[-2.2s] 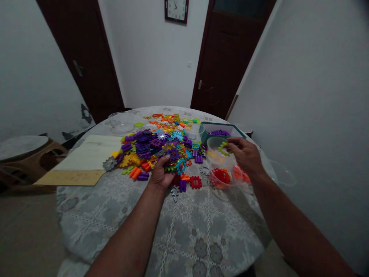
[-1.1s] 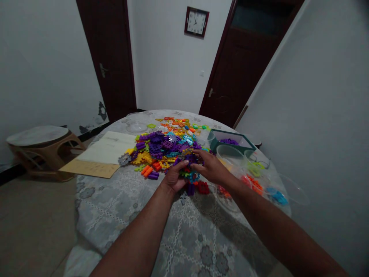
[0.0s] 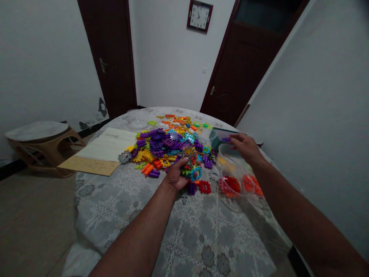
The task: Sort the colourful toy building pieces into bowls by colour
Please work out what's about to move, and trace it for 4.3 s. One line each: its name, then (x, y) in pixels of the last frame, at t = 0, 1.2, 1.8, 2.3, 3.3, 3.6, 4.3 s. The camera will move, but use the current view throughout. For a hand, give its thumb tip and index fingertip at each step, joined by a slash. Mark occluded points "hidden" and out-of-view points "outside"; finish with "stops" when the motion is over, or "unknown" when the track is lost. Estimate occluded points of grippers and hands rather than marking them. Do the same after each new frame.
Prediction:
handful of mixed toy pieces: (190, 163) (193, 160) (194, 165) (193, 171) (194, 166) (194, 167) (194, 170)
blue ring gear: (195, 173) (296, 178) hidden hidden hidden hidden hidden
grey gear piece: hidden (193, 154) (195, 157) (199, 162) (228, 154) (218, 145) hidden
left hand: (190, 159)/(193, 157) (194, 161)/(193, 153) (197, 163)/(197, 159) stops
right hand: (229, 141)/(229, 138) (303, 181)/(302, 175) (233, 173)/(228, 164) (198, 170)/(196, 160) (230, 159)/(227, 153) (220, 151)/(218, 145) (201, 156)/(199, 155)

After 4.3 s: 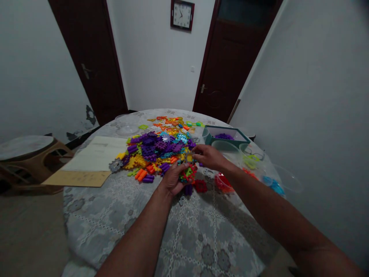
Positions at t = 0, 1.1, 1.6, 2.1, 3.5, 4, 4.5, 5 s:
grey square frame piece: (189, 157) (199, 135) stops
yellow gear: (188, 158) (189, 157) (211, 149) hidden hidden hidden hidden hidden
lime green perforated gear: hidden hidden hidden (187, 174) (186, 173) (186, 171) (188, 172) (217, 163)
left hand: (190, 164)/(188, 160) (191, 165)/(189, 162) (193, 167)/(191, 162) (187, 159)/(191, 159) (183, 161)/(192, 161) (186, 160)/(192, 161) (187, 158)/(193, 161) (184, 158)/(191, 160)
right hand: (194, 156)/(191, 155) (198, 143)/(196, 144) (216, 148)/(213, 148) (206, 167)/(201, 161) (227, 172)/(223, 167) (190, 180)/(188, 175) (193, 180)/(189, 170) (227, 166)/(224, 168)

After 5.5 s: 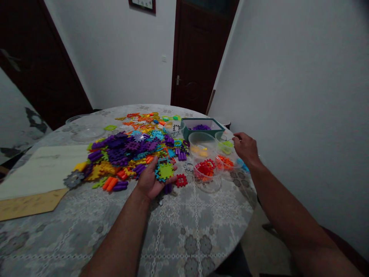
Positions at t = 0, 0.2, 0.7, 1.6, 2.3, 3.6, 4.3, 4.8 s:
handful of mixed toy pieces: (165, 171) (167, 172) (164, 173) (164, 170) (170, 178) hidden hidden hidden
lime green solid gear: (165, 171) (167, 172) (166, 171) (229, 135) hidden hidden hidden hidden
blue ring gear: (163, 172) (165, 173) (163, 175) (163, 173) (170, 179) hidden hidden hidden
blue square frame piece: hidden hidden hidden (167, 164) (173, 173) (166, 169) (169, 173) (221, 158)
left hand: (158, 158)/(168, 157) (159, 159)/(169, 158) (161, 158)/(169, 159) (160, 159)/(170, 159) (173, 166)/(176, 166) (167, 161)/(170, 157) (171, 162)/(178, 159) (164, 159)/(170, 157)
right hand: (235, 138)/(233, 136) (212, 154)/(208, 151) (172, 182)/(166, 175) (234, 136)/(231, 136) (176, 173)/(168, 169) (255, 154)/(250, 148) (177, 184)/(171, 174) (226, 167)/(222, 162)

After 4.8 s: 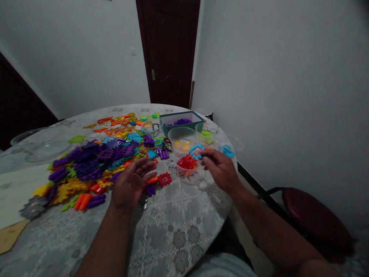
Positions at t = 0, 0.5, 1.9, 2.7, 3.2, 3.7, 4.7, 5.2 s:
blue square frame piece: (197, 152) (226, 149) hidden hidden hidden hidden hidden hidden
grey toothed frame piece: (172, 165) (172, 165) (172, 165) (164, 174) (158, 180) (158, 180) (158, 180) (158, 176)
red square gear: (165, 179) (165, 179) (165, 179) (165, 179) (149, 188) (146, 189) (145, 186) (139, 184)
orange tube piece: (152, 180) (152, 180) (152, 180) hidden hidden hidden (134, 196) hidden
purple tube piece: (151, 190) (151, 190) (151, 190) (141, 203) (141, 200) (139, 201) (133, 202) hidden
left hand: (137, 164)/(146, 161) (125, 165)/(129, 165) (109, 165)/(115, 166) (148, 200)/(141, 186) (149, 198)/(143, 188) (146, 199)/(140, 192) (139, 196)/(136, 192) (136, 195)/(139, 185)
right hand: (203, 160)/(198, 155) (227, 144)/(227, 139) (159, 181)/(151, 177) (156, 187)/(154, 186) (160, 182)/(153, 177) (159, 183)/(154, 180) (160, 184)/(156, 180) (161, 176)/(160, 176)

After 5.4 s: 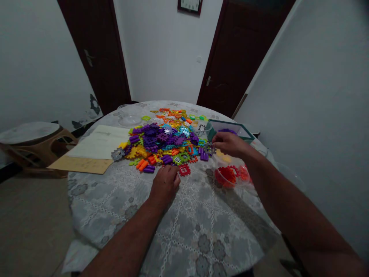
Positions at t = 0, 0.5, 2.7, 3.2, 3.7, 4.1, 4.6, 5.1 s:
small silver-grey piece: hidden hidden (165, 198) (207, 156) hidden hidden hidden hidden
red toothed piece: hidden hidden hidden (188, 152) (189, 152) (192, 163) (231, 164) hidden
red toothed piece: hidden hidden hidden (183, 162) (186, 161) (183, 161) (179, 161) (196, 169)
orange tube piece: hidden hidden (157, 164) (167, 161) (178, 158) (183, 160) (178, 159) (195, 164)
purple tube piece: hidden hidden hidden hidden hidden hidden (177, 169) (182, 177)
left hand: (176, 175)/(180, 173) (173, 174)/(176, 172) (163, 162)/(163, 160) (187, 152)/(183, 151) (186, 156)/(185, 154) (193, 159)/(189, 155) (178, 153)/(185, 152) (197, 165)/(200, 159)
right hand: (214, 145)/(213, 146) (205, 144)/(201, 145) (169, 205)/(167, 201) (209, 156)/(203, 155) unknown

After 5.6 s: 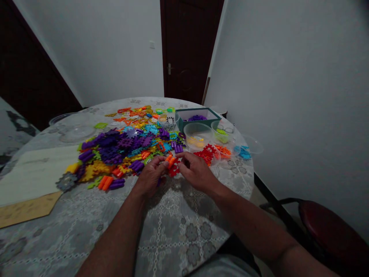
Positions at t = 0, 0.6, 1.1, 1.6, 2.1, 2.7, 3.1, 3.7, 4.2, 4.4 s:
red toothed piece: (175, 167) (205, 154) hidden hidden hidden hidden hidden hidden hidden hidden
orange tube piece: (171, 161) (173, 164) (182, 176) (221, 148) hidden hidden hidden hidden hidden hidden
purple tube piece: (160, 182) hidden hidden (156, 182) (158, 179) (158, 179) (195, 114) hidden hidden hidden
left hand: (171, 161)/(170, 161) (173, 166)/(172, 169) (180, 178)/(178, 180) (157, 155)/(170, 163) (152, 153)/(170, 160) (150, 153)/(168, 160) (146, 156)/(147, 157) (156, 163)/(139, 152) (163, 167)/(142, 152) (164, 167)/(142, 152)
right hand: (181, 164)/(175, 158) (208, 151)/(204, 146) (179, 181)/(173, 174) (221, 147)/(219, 144) (198, 163)/(191, 157) (162, 179)/(157, 178) (196, 117)/(195, 115) (156, 133)/(162, 135) (158, 143)/(161, 137) (157, 143)/(162, 145)

